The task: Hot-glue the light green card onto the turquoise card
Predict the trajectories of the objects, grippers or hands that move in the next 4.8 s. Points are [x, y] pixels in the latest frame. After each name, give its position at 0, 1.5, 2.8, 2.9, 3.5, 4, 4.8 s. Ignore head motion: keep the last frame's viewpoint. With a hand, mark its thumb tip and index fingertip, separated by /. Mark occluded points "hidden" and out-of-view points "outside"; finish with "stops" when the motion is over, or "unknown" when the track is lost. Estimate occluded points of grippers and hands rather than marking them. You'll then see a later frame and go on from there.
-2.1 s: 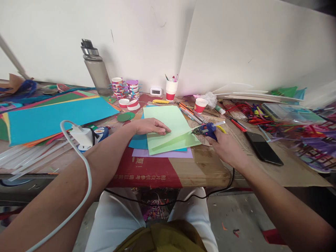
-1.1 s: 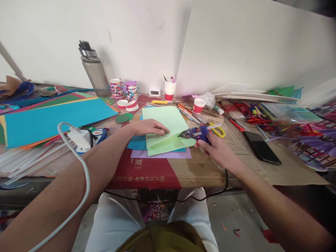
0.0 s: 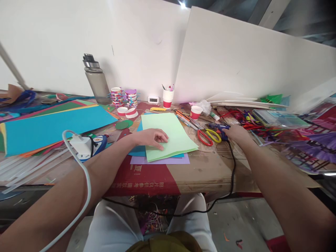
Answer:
left hand: [164, 151]/[167, 144] [175, 143]/[168, 131] [173, 148]/[167, 132] unknown
right hand: [221, 129]/[226, 130] [168, 142]/[168, 131] [176, 136]/[182, 127] [178, 131]/[185, 121] [168, 139]/[168, 129] unknown

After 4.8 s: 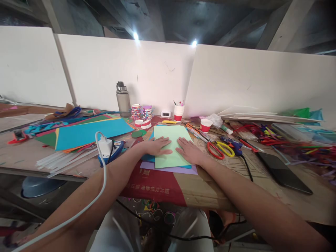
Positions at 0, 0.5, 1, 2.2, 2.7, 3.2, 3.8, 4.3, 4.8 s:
light green card: [173, 145] [178, 145] [175, 146] [180, 140] [187, 140] [174, 125] [179, 142] [174, 149] [174, 150]
left hand: [171, 153]/[171, 141] [177, 158]/[176, 138] [172, 138]/[170, 139] [178, 132]/[181, 114] [173, 113]/[169, 114] [156, 112]/[156, 117] [167, 139]/[163, 137] [160, 147]/[151, 147] [171, 143]/[171, 136]
right hand: [175, 149]/[177, 140] [190, 133]/[191, 124] [185, 139]/[187, 131] [196, 134]/[191, 127] [214, 120]/[214, 113] [208, 119]/[198, 120] [208, 122]/[194, 129] [189, 144]/[190, 137] [187, 171]/[180, 153]

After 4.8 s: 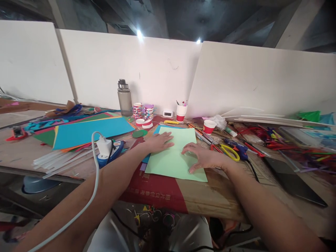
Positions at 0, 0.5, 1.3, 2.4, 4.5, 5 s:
light green card: [176, 152] [173, 155] [178, 150] [177, 142] stops
blue hot glue gun: [238, 148] [238, 148] [238, 148] [238, 148] hidden [188, 135]
left hand: [173, 144]/[173, 137] [171, 142]/[171, 138] [164, 129]/[169, 132] [167, 128]/[169, 128] [166, 131]/[164, 132] [166, 129]/[165, 130]
right hand: [189, 175]/[182, 156] [188, 175]/[179, 157] [195, 137]/[191, 141] [177, 147]/[177, 142] unknown

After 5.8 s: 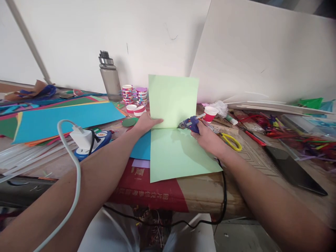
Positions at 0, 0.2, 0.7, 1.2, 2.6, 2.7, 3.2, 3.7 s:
blue hot glue gun: [191, 124] [197, 123] [192, 124] [201, 122] [164, 126] [162, 125] [180, 125] [194, 124]
right hand: [192, 133]/[192, 127] [197, 130]/[199, 126] [193, 130]/[194, 128] [198, 128]/[203, 125] [168, 132]/[170, 130] [166, 132]/[168, 130] [183, 131]/[185, 129] [195, 130]/[196, 127]

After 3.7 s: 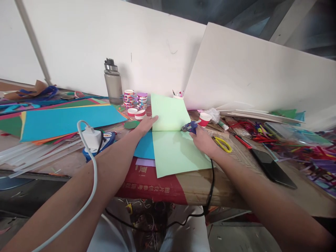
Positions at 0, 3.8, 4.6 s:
blue hot glue gun: [191, 127] [171, 128] [197, 129]
right hand: [191, 133]/[192, 131] [172, 134]/[174, 133] [196, 134]/[197, 133]

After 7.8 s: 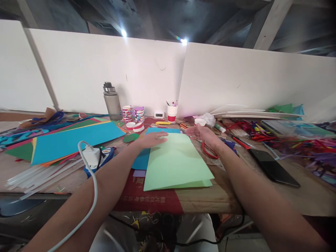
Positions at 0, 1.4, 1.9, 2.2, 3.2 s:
left hand: [169, 140]/[169, 136] [174, 153]/[166, 138] [174, 153]/[165, 138] [169, 148]/[160, 139] [170, 144]/[165, 136]
right hand: [198, 122]/[186, 131] [165, 142]/[167, 136] [168, 144]/[172, 136] stops

